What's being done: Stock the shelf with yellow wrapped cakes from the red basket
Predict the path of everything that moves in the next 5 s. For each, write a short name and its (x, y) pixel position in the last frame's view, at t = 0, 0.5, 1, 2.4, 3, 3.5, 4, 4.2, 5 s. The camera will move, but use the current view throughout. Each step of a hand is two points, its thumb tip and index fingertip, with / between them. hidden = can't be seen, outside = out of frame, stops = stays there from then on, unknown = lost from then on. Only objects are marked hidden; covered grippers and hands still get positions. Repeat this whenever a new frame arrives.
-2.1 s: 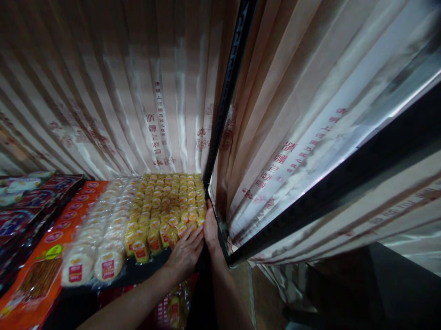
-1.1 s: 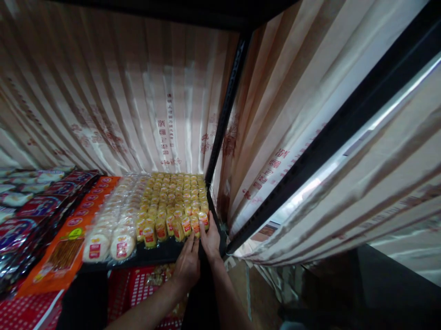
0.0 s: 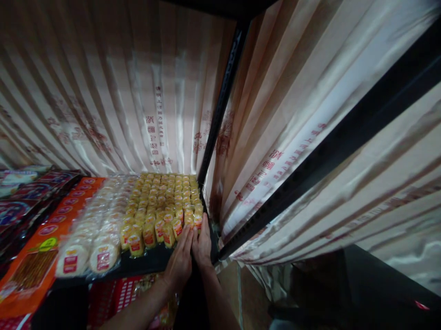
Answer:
left hand: (185, 252)/(192, 231) (183, 263)/(188, 239) (188, 254)/(191, 232) (172, 233)/(173, 220) (177, 226)/(178, 224) (178, 220)/(179, 218) (177, 226)/(178, 217) (169, 252)/(175, 244) (170, 252)/(172, 235)

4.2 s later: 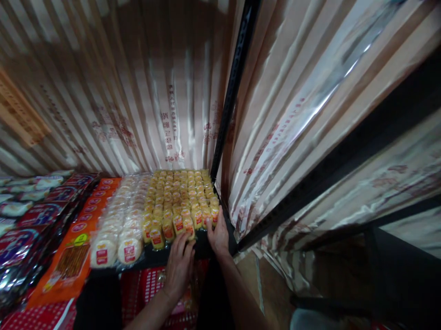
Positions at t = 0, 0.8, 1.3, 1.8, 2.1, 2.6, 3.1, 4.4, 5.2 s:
left hand: (189, 247)/(194, 238) (189, 247)/(190, 230) (191, 249)/(197, 235) (212, 241)/(215, 224) (211, 239)/(213, 222) (213, 238)/(219, 225) (213, 239)/(219, 225) (212, 238)/(217, 223) (213, 237)/(216, 221)
right hand: (209, 220)/(220, 207) (208, 220)/(220, 206) (211, 219)/(225, 207) (223, 210)/(220, 202) stops

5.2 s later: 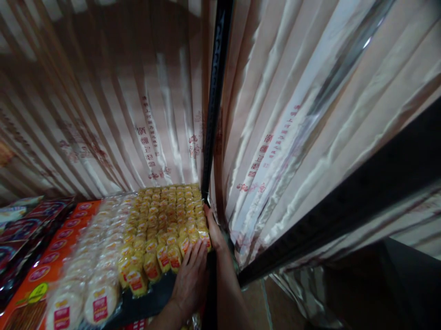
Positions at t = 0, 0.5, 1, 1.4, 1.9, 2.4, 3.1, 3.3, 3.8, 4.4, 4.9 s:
left hand: (206, 268)/(209, 247) (205, 266)/(210, 245) (204, 267)/(211, 248) (209, 270)/(211, 248) (210, 271)/(210, 248) (203, 270)/(210, 254) (180, 293)/(186, 272) (177, 295)/(181, 273) (177, 292)/(179, 268) (171, 296)/(177, 270) (176, 284)/(175, 259)
right hand: (212, 207)/(200, 201) (208, 201)/(201, 196) (207, 197)/(197, 193) (209, 198)/(203, 194) (206, 224)/(209, 213) unknown

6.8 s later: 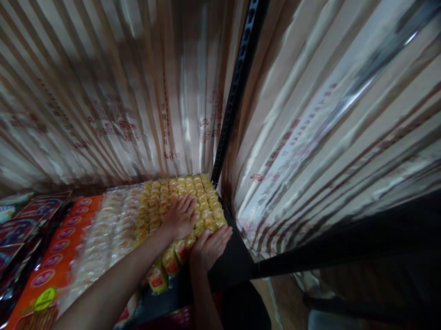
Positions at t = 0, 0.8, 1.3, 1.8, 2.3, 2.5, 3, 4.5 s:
left hand: (196, 214)/(197, 201) (200, 201)/(194, 187) (206, 194)/(199, 184) (207, 189)/(200, 180) (201, 187)/(195, 178) (194, 193)/(188, 183) (200, 204)/(196, 190) (189, 223)/(186, 209)
right hand: (208, 233)/(227, 227) (208, 233)/(226, 226) (208, 233)/(226, 226) (208, 234)/(227, 228) (208, 235)/(225, 227) (208, 234)/(225, 226) (207, 233)/(224, 226) (217, 240)/(225, 228)

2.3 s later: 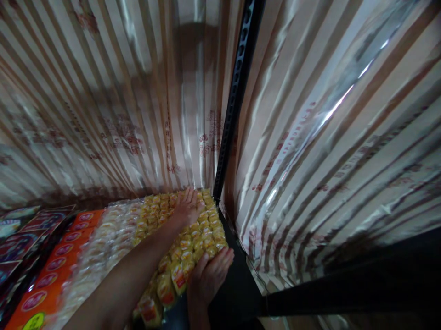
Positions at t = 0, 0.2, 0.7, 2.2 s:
left hand: (201, 205)/(195, 194) (194, 210)/(188, 199) (200, 223)/(196, 208) (186, 244)/(184, 228)
right hand: (206, 260)/(225, 251) (206, 258)/(226, 249) (206, 257)/(225, 249) (216, 267)/(226, 252)

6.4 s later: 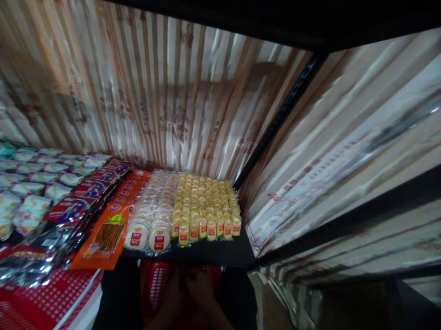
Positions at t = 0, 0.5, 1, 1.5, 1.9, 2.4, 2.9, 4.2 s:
yellow wrapped cake: hidden (193, 267) (220, 243) (246, 206) (246, 192) (244, 187) (243, 191) (252, 189)
left hand: (186, 281)/(192, 271) (194, 267)/(197, 268) (218, 243)/(222, 237) (245, 203)/(248, 198) (246, 189)/(248, 184) (245, 187)/(248, 185) (242, 191)/(246, 191) (241, 186)/(243, 186)
right hand: (189, 275)/(185, 278) (201, 265)/(199, 273) (223, 255)/(223, 244) (247, 227)/(254, 217) (242, 219)/(242, 213) (244, 214)/(240, 208) (243, 214)/(240, 209) (257, 191)/(257, 187)

